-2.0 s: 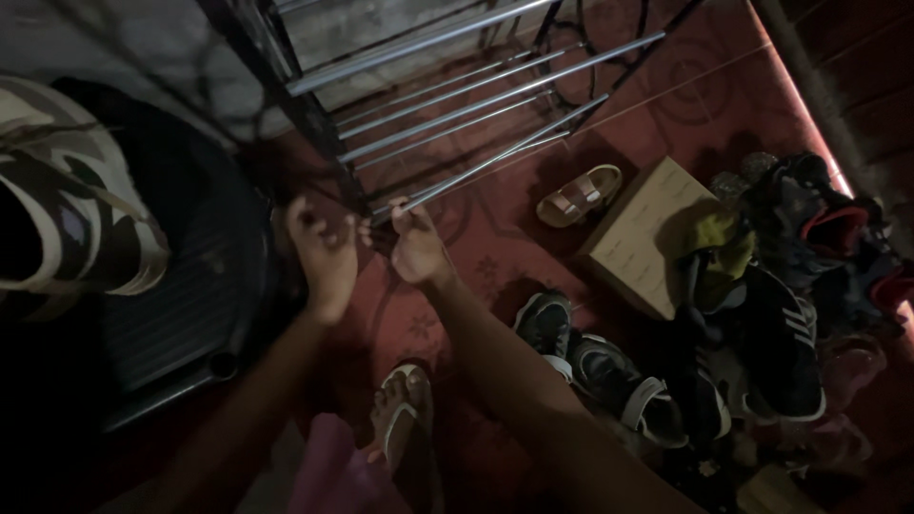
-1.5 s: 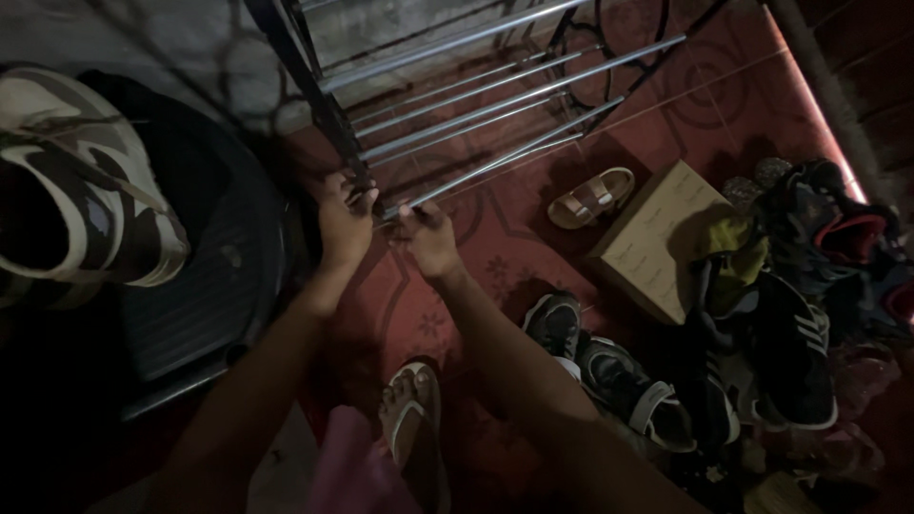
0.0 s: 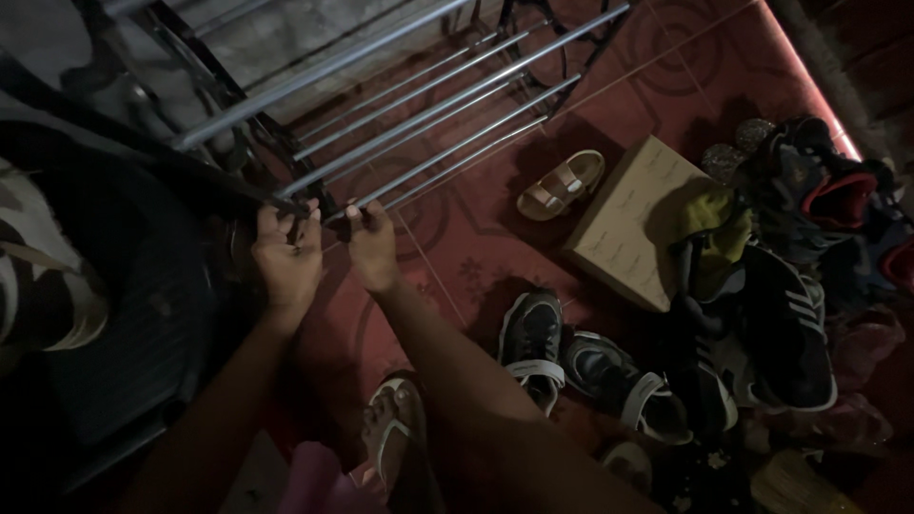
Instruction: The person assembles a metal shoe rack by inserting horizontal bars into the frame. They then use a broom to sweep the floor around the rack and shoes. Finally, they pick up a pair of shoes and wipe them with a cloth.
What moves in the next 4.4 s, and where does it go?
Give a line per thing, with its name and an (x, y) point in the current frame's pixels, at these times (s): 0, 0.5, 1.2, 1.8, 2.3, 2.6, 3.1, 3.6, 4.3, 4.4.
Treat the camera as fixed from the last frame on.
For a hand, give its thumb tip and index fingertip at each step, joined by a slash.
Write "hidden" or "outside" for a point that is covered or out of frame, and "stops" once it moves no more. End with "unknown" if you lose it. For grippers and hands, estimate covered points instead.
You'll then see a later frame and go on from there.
metal shoe rack: (371, 93) (369, 93) (363, 90) (367, 70) (381, 30) (376, 17) (369, 19) (365, 26) (353, 29) (351, 30)
silver metal bar: (460, 147) (469, 136) (464, 138) (435, 149) stops
silver metal bar: (454, 103) (454, 103) (454, 103) (454, 103) (454, 103) (446, 111) (446, 107) (450, 96) (437, 92) (437, 96)
left hand: (318, 215)/(297, 201) (324, 223)/(289, 195) (319, 218)/(285, 193) (324, 220)/(289, 201) (541, 152)/(511, 119) (607, 64)/(588, 54) (603, 51)/(599, 54) (600, 39)/(592, 40) stops
right hand: (349, 206)/(344, 208) (358, 197)/(353, 199) (355, 200)/(349, 204) (384, 204)/(385, 202) (621, 46)/outside (617, 36)/(619, 21) (620, 35)/(610, 24) (617, 30)/outside (618, 30)/(618, 22) (618, 32)/(615, 20)

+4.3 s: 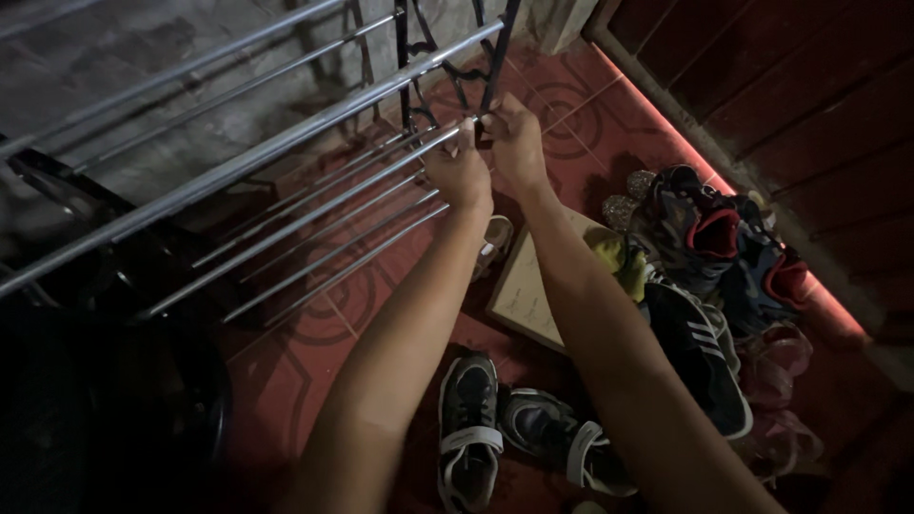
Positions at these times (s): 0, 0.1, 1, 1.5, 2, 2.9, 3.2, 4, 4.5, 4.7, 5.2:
metal shoe rack: (257, 150) (257, 151) (281, 166) (282, 171) (274, 168) (263, 164) (271, 162) stops
silver metal bar: (338, 251) (338, 251) (353, 262) (355, 261) (337, 271) stops
small beige sandal: (493, 246) (493, 246) (493, 246) (493, 246) (493, 246) (493, 246) (493, 246) (518, 279) (635, 308) (631, 321) (645, 311)
cardboard shoe box: (540, 286) (540, 286) (540, 286) (540, 286) (540, 286) (540, 286) (540, 286) (583, 292) (692, 335) (696, 345) (682, 285)
dark sneaker with white strap: (468, 431) (468, 431) (468, 431) (468, 431) (468, 431) (468, 431) (468, 431) (468, 431) (468, 431) (468, 431) (442, 428)
dark sneaker with white strap: (568, 440) (568, 440) (568, 440) (568, 440) (568, 440) (568, 440) (568, 440) (568, 440) (568, 440) (568, 440) (541, 422)
left hand: (468, 122)/(467, 127) (468, 127)/(464, 127) (465, 192)/(472, 181) (469, 188)/(466, 190) (406, 288)/(395, 274) (264, 362)/(253, 363) (396, 360)/(389, 351) (510, 295)/(501, 266) (618, 344)/(611, 311) (609, 356)/(595, 323) (459, 413)/(426, 388)
right hand: (487, 120)/(484, 115) (488, 121)/(482, 113) (486, 180)/(481, 172) (473, 188)/(475, 182) (476, 196)/(469, 148) (455, 197)/(466, 158) (531, 270)/(515, 243) (528, 312)/(527, 297) (641, 355)/(628, 331) (648, 355)/(641, 335) (523, 460)/(509, 423)

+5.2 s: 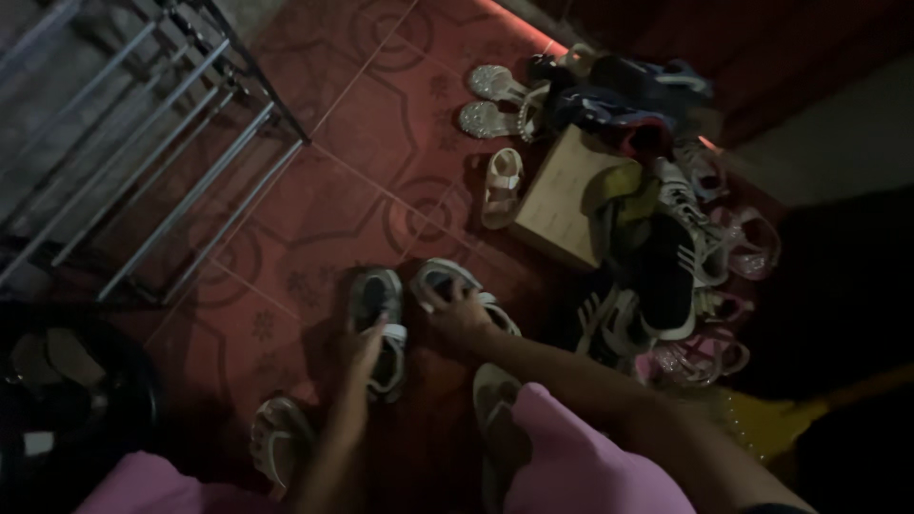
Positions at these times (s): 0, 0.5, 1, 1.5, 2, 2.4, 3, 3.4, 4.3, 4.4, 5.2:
metal shoe rack: (136, 136) (136, 136) (136, 136) (136, 136) (136, 136) (136, 136) (136, 136) (136, 136) (164, 117) (168, 120) (282, 250)
dark sneaker with white strap: (377, 328) (496, 308) (497, 259) stops
dark sneaker with white strap: (460, 300) (496, 271) stops
yellow broom: (807, 411) (807, 411) (850, 297) (868, 271) (826, 254) outside outside outside (473, 84) (478, 79) outside
left hand: (389, 313)/(362, 304) (522, 314)/(491, 294) (839, 258)/(876, 195) outside (816, 228)/(812, 164) (204, 249)/(167, 211) outside outside outside outside (180, 420)/(134, 416)
right hand: (448, 332)/(432, 308) (670, 281)/(667, 265) outside outside outside outside outside outside (391, 108)/(401, 112) (379, 94)/(389, 102) outside

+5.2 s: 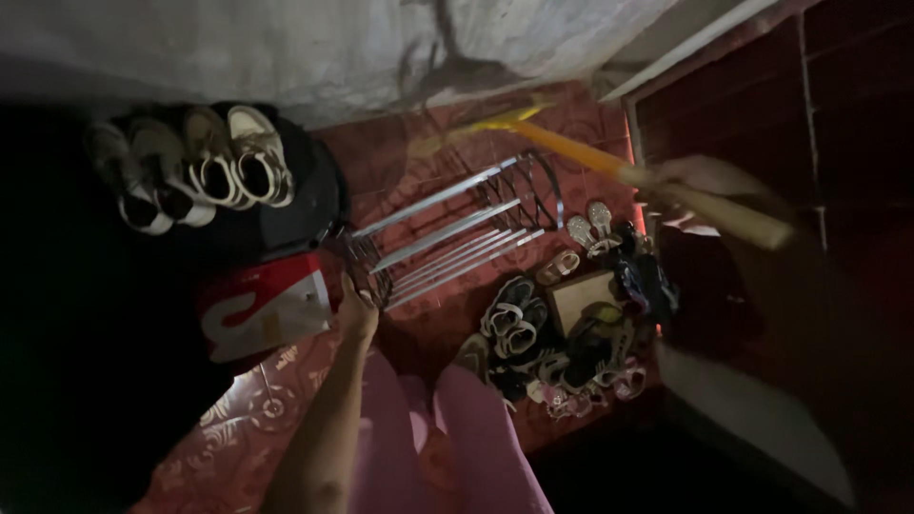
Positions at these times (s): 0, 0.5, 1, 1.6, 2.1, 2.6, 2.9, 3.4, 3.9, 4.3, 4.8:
metal shoe rack: (446, 236) (461, 297) (469, 286) (487, 283) stops
yellow broom: (571, 150) (423, 246) (516, 201) (503, 181) (506, 207) (617, 209) (564, 209) (566, 187) (558, 146) (605, 186) (632, 215)
left hand: (365, 293)/(340, 271) (381, 345)/(360, 321) (381, 287)/(342, 263) (422, 197)/(374, 169) (471, 181)/(429, 146) (484, 191)/(452, 145) (484, 196)/(454, 154) (480, 196)/(458, 154) (485, 200)/(468, 159) (491, 195)/(476, 154) (498, 200)/(487, 159)
right hand: (649, 182)/(635, 195) (486, 254)/(479, 261) (547, 240)/(542, 242) (580, 193)/(567, 192) (572, 241)/(566, 239) (695, 229)/(674, 223) (609, 234)/(594, 233) (649, 195)/(636, 199) (642, 173)/(631, 173) (612, 187)/(602, 187) (648, 209)/(635, 206)

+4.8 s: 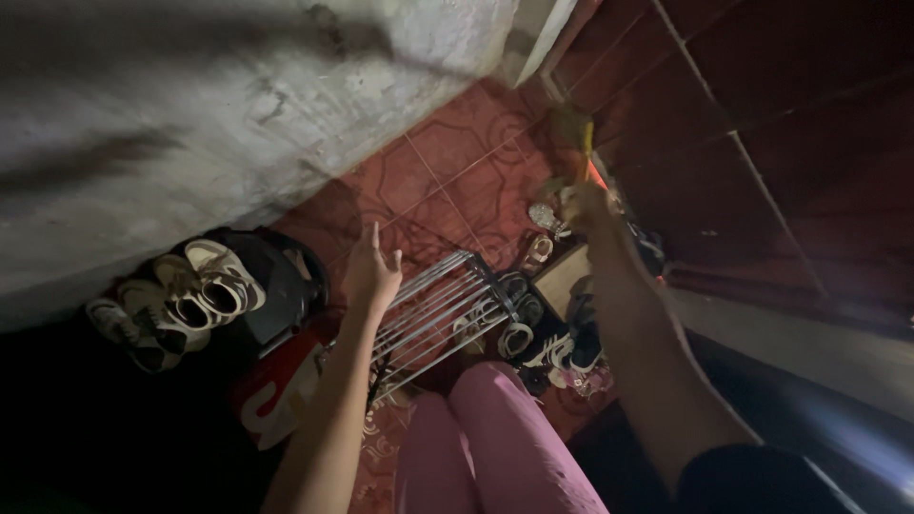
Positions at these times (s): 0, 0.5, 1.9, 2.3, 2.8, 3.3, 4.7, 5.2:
metal shoe rack: (440, 321) (440, 321) (440, 321) (448, 323) (441, 306) (399, 243) (377, 172) (379, 166)
yellow broom: (583, 164) (541, 193) (785, 416) (545, 351) stops
left hand: (398, 250)/(372, 219) (415, 248)/(394, 215) (542, 285)/(540, 256) (354, 353)/(336, 351) (366, 359)/(362, 363) (315, 312)/(311, 306) (274, 233)/(262, 225) (272, 228)/(261, 219)
right hand: (554, 185)/(540, 187) (573, 215)/(568, 208) (868, 366)/(855, 364) (534, 266)/(549, 243) (513, 249)/(518, 246) (470, 160)/(477, 144) (425, 81)/(439, 69) (424, 87)/(436, 61)

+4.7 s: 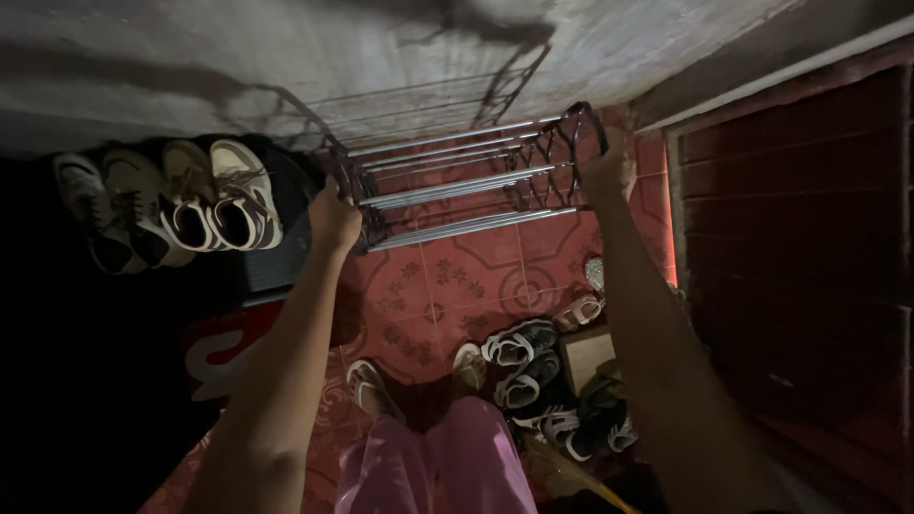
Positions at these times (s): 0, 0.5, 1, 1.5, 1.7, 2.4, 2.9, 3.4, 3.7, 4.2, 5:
metal shoe rack: (464, 183) (465, 177) (433, 177) stops
dark sneaker with white strap: (518, 343) (518, 343) (518, 343) (518, 343) (518, 343) (518, 343) (518, 343) (518, 343) (518, 343) (515, 397) (509, 381)
left hand: (347, 194)/(337, 179) (348, 189)/(340, 173) (436, 228)/(439, 193) (476, 271)/(495, 262) (479, 269)/(497, 263) (491, 307)/(493, 303) (526, 400)/(535, 392) (505, 389)/(516, 369) (494, 377)/(495, 376) (510, 383)/(512, 390) (503, 366)/(504, 366)
right hand: (586, 135)/(603, 131) (580, 140)/(603, 122) (590, 153)/(619, 115) (528, 259)/(526, 244) (533, 260)/(535, 240) (535, 296)/(540, 290) (566, 398)/(567, 382) (505, 480)/(508, 474) outside (496, 513)/(502, 501) (590, 418)/(618, 423)

